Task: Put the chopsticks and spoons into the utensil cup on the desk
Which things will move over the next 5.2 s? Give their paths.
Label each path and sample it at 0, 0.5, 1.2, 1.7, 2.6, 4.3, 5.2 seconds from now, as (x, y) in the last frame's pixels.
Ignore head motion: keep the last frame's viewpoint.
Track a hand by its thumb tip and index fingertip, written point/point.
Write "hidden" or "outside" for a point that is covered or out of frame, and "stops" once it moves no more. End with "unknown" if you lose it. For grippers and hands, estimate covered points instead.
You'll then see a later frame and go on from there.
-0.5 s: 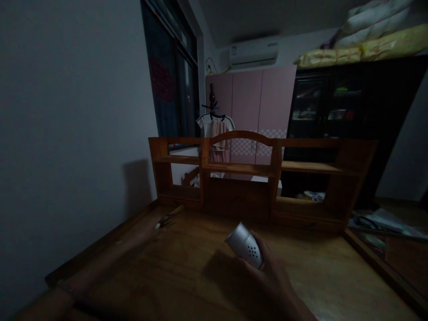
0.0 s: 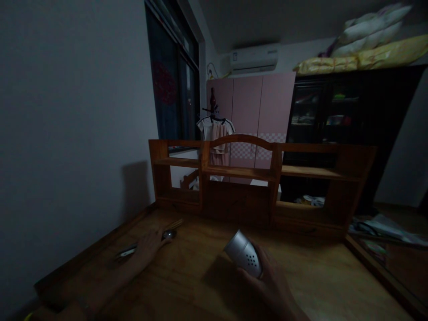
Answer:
perforated metal utensil cup: (244, 254) (244, 254) (243, 254) (238, 247) (190, 220) stops
right hand: (246, 269)/(248, 242) (245, 269)/(248, 242) (244, 270)/(247, 243) (236, 258)/(244, 235) (183, 230)/(195, 216) unknown

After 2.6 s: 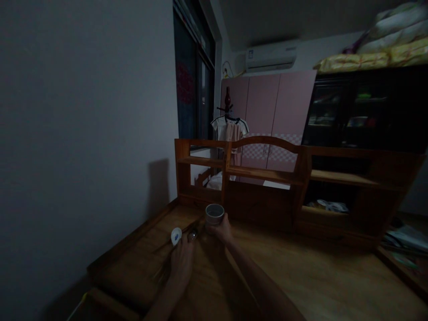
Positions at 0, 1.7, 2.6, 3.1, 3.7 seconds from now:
left hand: (187, 245)/(193, 238) (244, 236)/(250, 236) (248, 236)/(252, 234) (245, 225)/(249, 212) (210, 218)/(192, 204)

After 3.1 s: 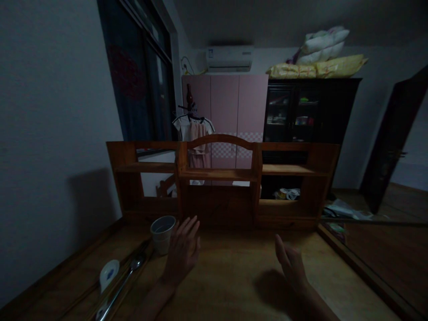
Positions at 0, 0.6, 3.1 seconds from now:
bunch of chopsticks and spoons: (120, 277) (120, 277) (194, 274)
left hand: (198, 238)/(200, 223) (161, 236)/(138, 223) (195, 299)/(187, 267)

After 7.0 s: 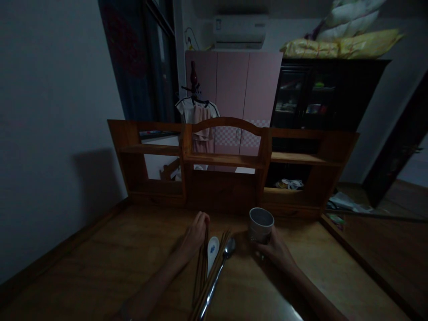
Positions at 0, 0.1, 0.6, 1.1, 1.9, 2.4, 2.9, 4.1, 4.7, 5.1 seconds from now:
bunch of chopsticks and spoons: (212, 266) (212, 266) (212, 266) (211, 273) (210, 278) (212, 279) stops
pair of wooden chopsticks: hidden hidden hidden hidden hidden hidden (207, 226) hidden (246, 232) (248, 236)
left hand: (204, 224)/(211, 226) (203, 226)/(211, 227) (218, 234)/(218, 234) (226, 244)/(223, 244) (226, 253)/(234, 238) (222, 249)/(231, 234) (214, 231)/(218, 217) unknown
right hand: (259, 243)/(261, 224) (258, 243)/(260, 224) (264, 231)/(284, 210) (262, 250)/(257, 250) (256, 245)/(260, 258) (256, 246)/(260, 259) (257, 245)/(258, 256) (257, 244)/(258, 257) (249, 255)/(249, 255) (250, 255)/(247, 259)

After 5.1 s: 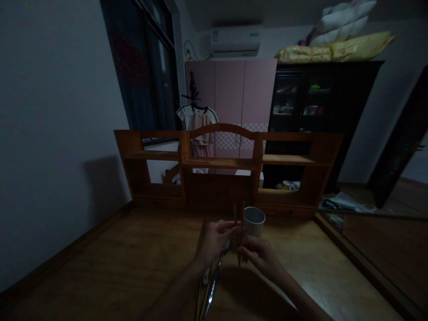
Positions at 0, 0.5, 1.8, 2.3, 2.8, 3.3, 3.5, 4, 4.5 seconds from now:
pair of wooden chopsticks: (239, 232) (242, 233) (244, 232) (241, 234) (241, 237) (240, 238) (240, 238) (237, 243) (238, 243)
left hand: (240, 228)/(241, 224) (246, 237)/(248, 230) (223, 232)/(224, 233) (242, 243)/(242, 234) (241, 251)/(239, 243) (242, 254)/(244, 246) (242, 253)/(244, 246) (241, 250)/(242, 240) (239, 247)/(240, 237)
right hand: (240, 248)/(239, 252) (241, 251)/(242, 259) (239, 252)/(235, 244) (238, 257)/(234, 255) (237, 262)/(234, 265) (236, 264)/(233, 266) (235, 266)/(232, 267) (245, 235)/(241, 229) (240, 229)/(243, 231)

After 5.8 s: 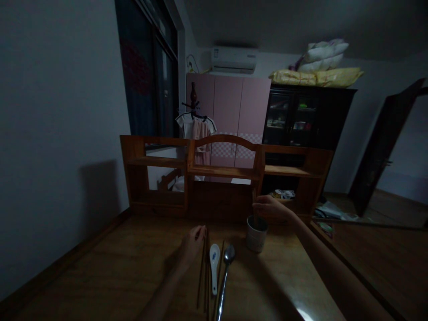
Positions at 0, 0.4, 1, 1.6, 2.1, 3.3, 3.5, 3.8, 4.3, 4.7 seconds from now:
left hand: (205, 227)/(207, 233) (205, 229)/(208, 233) (206, 230)/(209, 232) (206, 231)/(209, 233) (206, 232)/(209, 233) (208, 235)/(208, 237) (208, 237)/(207, 239) (203, 239)/(204, 238) (205, 243)/(204, 244) (208, 245)/(207, 245)
right hand: (253, 205)/(258, 209) (253, 205)/(256, 209) (253, 205)/(257, 209) (252, 205)/(254, 209) (252, 205)/(254, 209) (261, 202)/(265, 210) (261, 212)/(259, 211) (234, 252)/(232, 254) (229, 263)/(226, 267) (229, 263)/(226, 268)

